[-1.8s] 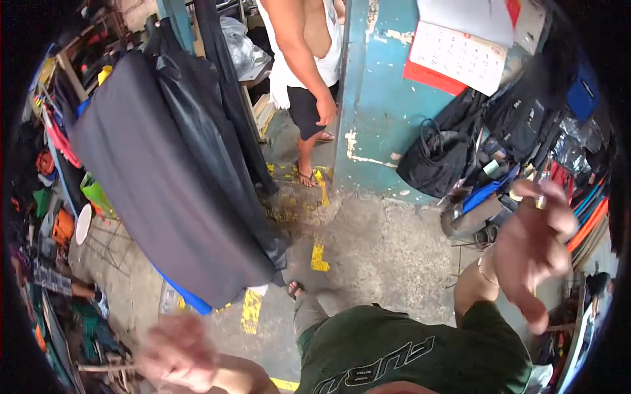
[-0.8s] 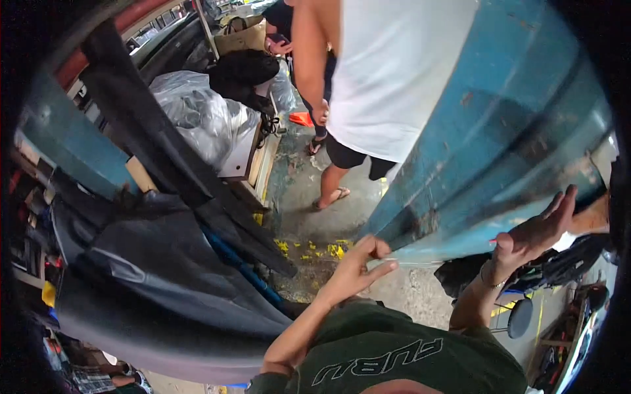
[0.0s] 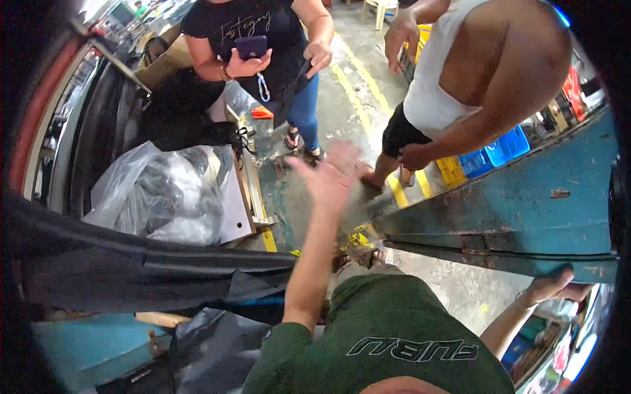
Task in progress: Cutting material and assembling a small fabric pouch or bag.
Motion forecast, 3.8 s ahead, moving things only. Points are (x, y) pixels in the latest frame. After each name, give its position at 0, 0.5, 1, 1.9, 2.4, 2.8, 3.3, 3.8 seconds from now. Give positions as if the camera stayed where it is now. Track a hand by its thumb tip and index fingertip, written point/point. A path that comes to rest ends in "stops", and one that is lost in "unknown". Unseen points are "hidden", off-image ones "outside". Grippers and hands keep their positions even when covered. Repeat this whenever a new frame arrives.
black fabric pouch panel: (294, 91) (327, 114) (372, 151) (410, 193) (407, 201) (407, 210) (393, 196) (393, 193)
left hand: (292, 158)/(346, 141) (314, 132)/(308, 134) (354, 159)/(354, 146) (387, 191)/(381, 170) (391, 199)/(385, 175) (384, 205)/(379, 179) (371, 193)/(354, 173) (385, 197)/(377, 183)
right hand: (573, 268)/(598, 275) (575, 263)/(602, 270) (572, 262)/(603, 270) (503, 306)/(519, 295) (400, 241)/(422, 210) (403, 217)/(419, 199) (403, 195)/(405, 191) (405, 193)/(406, 188)

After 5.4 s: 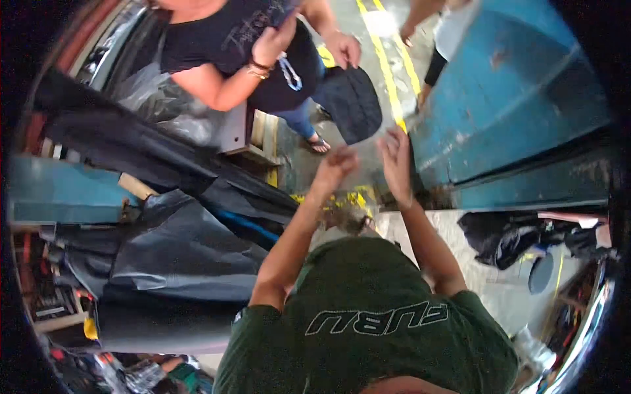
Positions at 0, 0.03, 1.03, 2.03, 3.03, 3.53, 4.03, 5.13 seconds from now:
left hand: (355, 157)/(348, 146) (354, 160)/(346, 149) (316, 286)/(316, 289) (372, 306)/(361, 298) (375, 311)/(374, 302) (367, 309)/(360, 300) (365, 308)/(359, 299) (355, 316)/(349, 313)
right hand: (380, 140)/(395, 125) (381, 145)/(396, 129) (337, 192)/(324, 186) (402, 264)/(403, 261) (373, 301)/(367, 298) (364, 298)/(353, 289) (364, 299)/(355, 290) (356, 308)/(350, 302)

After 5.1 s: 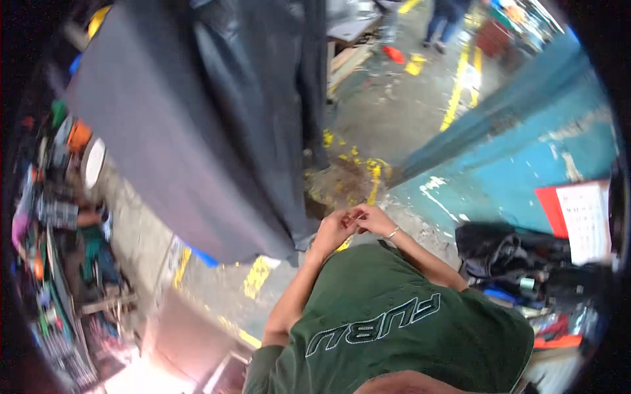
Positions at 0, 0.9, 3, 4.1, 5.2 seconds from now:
left hand: (357, 223)/(350, 218) (350, 299)/(336, 303) outside outside outside
right hand: (356, 221)/(351, 214) (345, 303)/(337, 305) unknown

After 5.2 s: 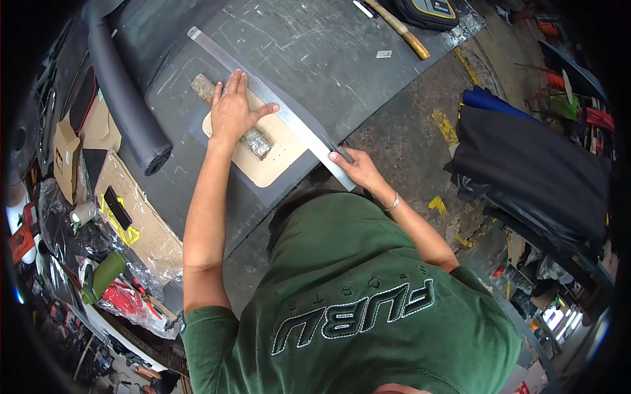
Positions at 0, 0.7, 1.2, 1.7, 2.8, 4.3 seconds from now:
long steel ruler: (277, 104) (279, 102) (278, 102) (279, 101) (233, 120) (261, 122)
utility knife with dark ribbed handle: (341, 152) (337, 145) (338, 145) (337, 145) (260, 74) (332, 142)
right hand: (333, 157)/(334, 161) (329, 154)/(329, 159) (328, 155)/(331, 161) (329, 155)/(329, 159) (258, 79)/(252, 55) (352, 153)/(339, 126)

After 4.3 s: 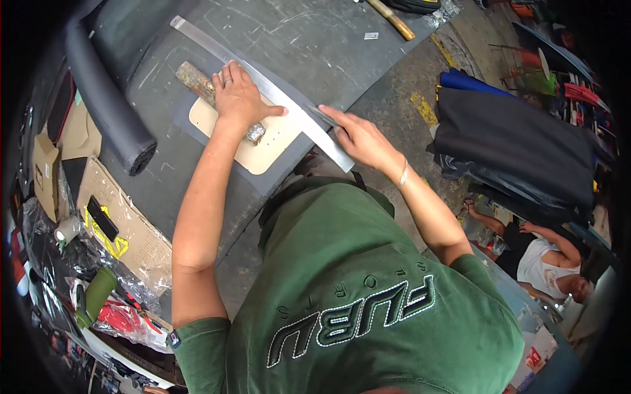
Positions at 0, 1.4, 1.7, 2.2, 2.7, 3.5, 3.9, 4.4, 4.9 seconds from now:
long steel ruler: (269, 91) (260, 85) (253, 75) (205, 124) (209, 118) (217, 125) (215, 128) (214, 130) (224, 121)
utility knife with dark ribbed handle: (329, 120) (323, 144) (317, 132) (270, 175) (273, 155) (271, 156) (271, 156) (272, 158) (257, 150)
left hand: (285, 114)/(239, 65) outside (155, 66)/(141, 63) (182, 94)/(168, 76) (185, 88)/(173, 69) (185, 89)/(174, 69) unknown
right hand: (348, 131)/(334, 105) (325, 164)/(337, 142) (322, 150)/(319, 118) (271, 191)/(273, 166) (269, 179)/(284, 163) (270, 179)/(289, 166) (270, 178)/(288, 165) (269, 182)/(282, 167) (260, 179)/(272, 161)

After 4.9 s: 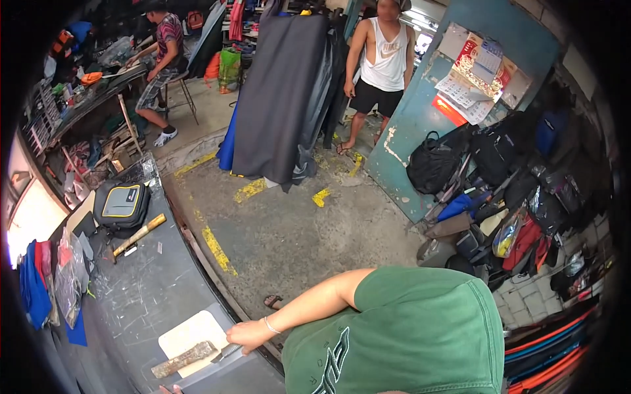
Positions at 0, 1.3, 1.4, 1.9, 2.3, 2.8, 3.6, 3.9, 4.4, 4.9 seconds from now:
long steel ruler: (205, 364) (201, 376) (201, 376) (200, 374) (200, 375) (205, 376) (193, 370) (197, 370) (201, 366) (203, 372)
utility knife with dark ribbed handle: (229, 350) (229, 350) (230, 351) (229, 351) (229, 351) (227, 353) (186, 383) (185, 385) (216, 368) (219, 367)
right hand: (253, 354)/(241, 342) (253, 356)/(241, 343) (253, 355)/(241, 342) (253, 355)/(240, 343) (253, 354)/(241, 342) (243, 355)/(226, 346) (196, 378)/(183, 380) (196, 378)/(182, 380) (227, 360)/(212, 365) (232, 361)/(216, 366)

